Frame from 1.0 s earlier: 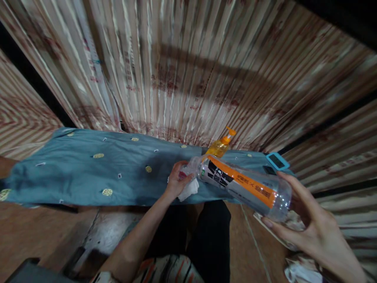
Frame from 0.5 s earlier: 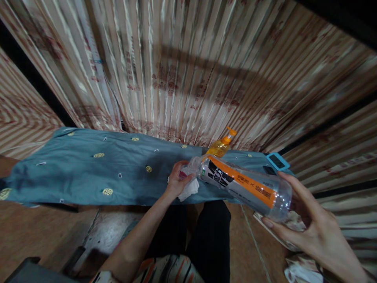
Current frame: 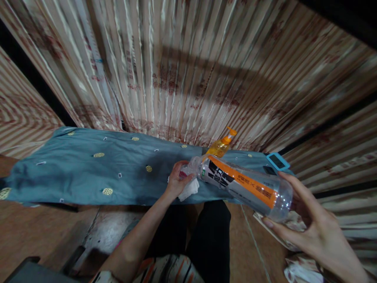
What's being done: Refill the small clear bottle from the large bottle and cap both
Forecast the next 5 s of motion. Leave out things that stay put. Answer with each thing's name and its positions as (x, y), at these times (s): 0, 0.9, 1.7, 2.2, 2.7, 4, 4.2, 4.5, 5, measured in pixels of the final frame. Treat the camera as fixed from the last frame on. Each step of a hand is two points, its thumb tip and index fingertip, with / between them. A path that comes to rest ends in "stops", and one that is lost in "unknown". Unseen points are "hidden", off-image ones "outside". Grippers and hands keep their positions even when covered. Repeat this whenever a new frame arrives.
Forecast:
large clear bottle with orange label: (243, 185) (243, 185) (243, 185) (243, 185) (243, 186) (248, 188) (249, 188) (250, 189) (253, 189)
right hand: (266, 216)/(279, 175) (265, 216)/(279, 175) (265, 214)/(278, 174) (265, 216)/(279, 175) (264, 217)/(282, 177) (266, 213)/(286, 181) (266, 215)/(287, 181) stops

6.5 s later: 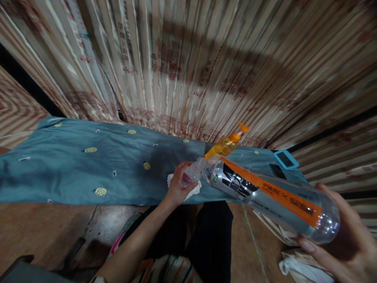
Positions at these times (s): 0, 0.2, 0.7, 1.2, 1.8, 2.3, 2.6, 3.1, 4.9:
right hand: (294, 230)/(325, 191) (293, 229)/(323, 190) (293, 228)/(321, 187) (295, 229)/(322, 186) (298, 230)/(325, 185) (297, 229)/(324, 184) (299, 229)/(325, 184) (297, 229)/(326, 182) (301, 228)/(327, 180)

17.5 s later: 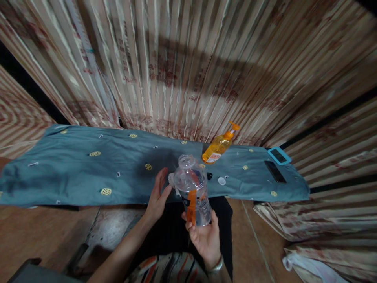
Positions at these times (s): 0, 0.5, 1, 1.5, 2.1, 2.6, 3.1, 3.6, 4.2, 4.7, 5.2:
large clear bottle with orange label: (193, 193) (152, 188) (140, 165) (146, 169) (147, 177) (144, 178) (140, 174) (143, 170) (131, 152) (137, 152) (138, 153)
white bottle cap: (222, 181) (222, 181) (223, 180) (208, 187) (161, 168) (150, 170) (148, 165) (150, 159) (130, 133) (138, 134) (137, 133)
left hand: (171, 186)/(166, 170) (164, 204)/(155, 200) (152, 180)/(138, 168) (155, 183)/(142, 172) (146, 190)/(139, 173) (140, 191)/(136, 173) (139, 187)/(133, 170) (144, 183)/(134, 167) (145, 164)/(132, 155) (146, 167)/(131, 153) (143, 186)/(123, 173)
right hand: (210, 209)/(193, 206) (179, 200)/(159, 206) (219, 181)/(228, 175) (207, 192)/(207, 183) (166, 179)/(160, 164) (160, 180)/(157, 169) (153, 173)/(155, 161) (154, 166)/(159, 160) (181, 158)/(185, 142) (205, 177)/(211, 167) (211, 177)/(217, 169)

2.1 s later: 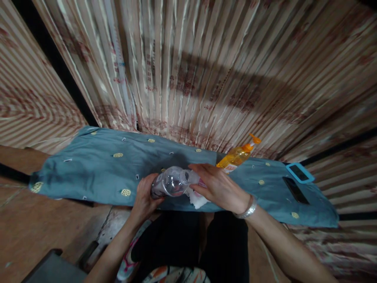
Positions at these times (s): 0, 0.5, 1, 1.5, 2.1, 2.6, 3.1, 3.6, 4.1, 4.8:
large clear bottle with orange label: (171, 182) (167, 182) (164, 179) (166, 175) (155, 156) (160, 156) stops
white bottle cap: (193, 176) (184, 178) (181, 172) (182, 166) (156, 139) (162, 140) stops
small black cap: (225, 186) (225, 186) (225, 186) (225, 186) (225, 186) (225, 186) (225, 186) (227, 183) (218, 172) (214, 171)
left hand: (164, 194)/(159, 177) (158, 195)/(156, 177) (158, 190)/(154, 174) (162, 187)/(155, 171) (164, 168)/(152, 159) (164, 171)/(151, 156) (160, 190)/(143, 175) (208, 190)/(202, 165) (213, 191)/(206, 171) (212, 191)/(205, 172)
right hand: (190, 186)/(185, 171) (186, 187)/(181, 176) (179, 179)/(179, 167) (178, 172)/(182, 166) (205, 167)/(209, 152) (224, 188)/(230, 178) (228, 188)/(234, 181) (224, 185)/(223, 180) (219, 176)/(211, 171) (210, 174)/(218, 173)

